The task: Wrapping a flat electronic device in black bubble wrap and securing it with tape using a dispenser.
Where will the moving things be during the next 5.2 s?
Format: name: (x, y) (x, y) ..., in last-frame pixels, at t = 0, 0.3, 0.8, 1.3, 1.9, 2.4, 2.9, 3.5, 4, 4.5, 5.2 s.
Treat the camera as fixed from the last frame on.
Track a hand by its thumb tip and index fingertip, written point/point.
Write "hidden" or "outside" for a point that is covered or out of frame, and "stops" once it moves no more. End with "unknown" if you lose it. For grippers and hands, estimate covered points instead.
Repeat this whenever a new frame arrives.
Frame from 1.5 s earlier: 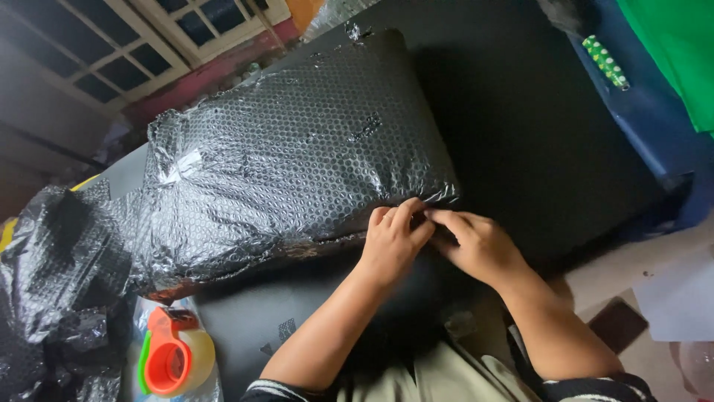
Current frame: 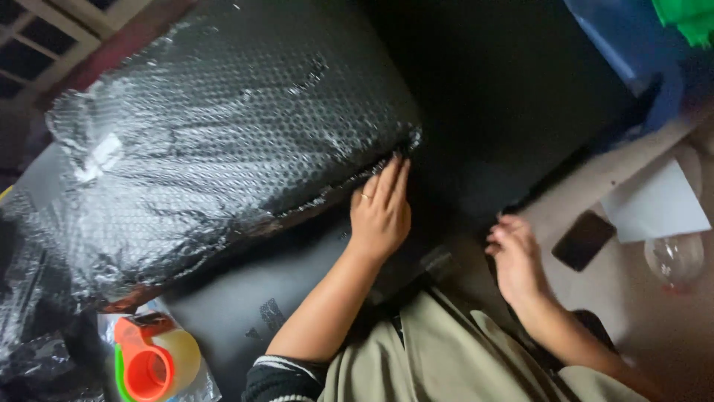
feather duster with green handle: outside outside outside outside outside outside hidden hidden outside outside (202, 164)
small strip of clear tape: (436, 262) (436, 261) (418, 307) (422, 188) hidden hidden (394, 166) (402, 179) (402, 179) hidden hidden
left hand: (399, 198)/(408, 162) (400, 195)/(409, 159) (403, 193)/(411, 162) (417, 195)/(410, 160) (428, 197)/(425, 185) (409, 202)/(403, 166) (401, 198)/(400, 165) (128, 270)/(81, 271) (96, 290)/(74, 294) (125, 290)/(113, 288) (124, 297)/(96, 288)
right hand: (497, 230)/(503, 222) (448, 266)/(448, 257) (427, 308)/(436, 309) (436, 162)/(430, 168) (380, 144)/(381, 159) (389, 144)/(410, 141) (397, 159)/(392, 145) (571, 60)/(602, 32) (549, 2)/outside (395, 36)/(379, 24) (307, 96)/(294, 79)

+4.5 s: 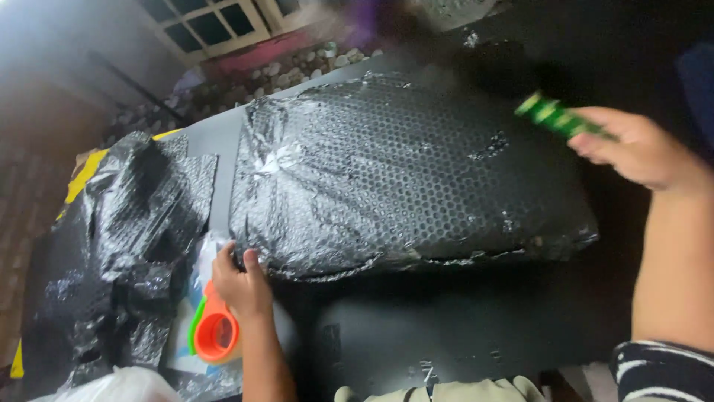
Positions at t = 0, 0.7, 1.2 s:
feather duster with green handle: (463, 65) (365, 183) (372, 182)
right hand: (577, 139)/(562, 122) (477, 162)/(468, 142) (486, 158)/(479, 144)

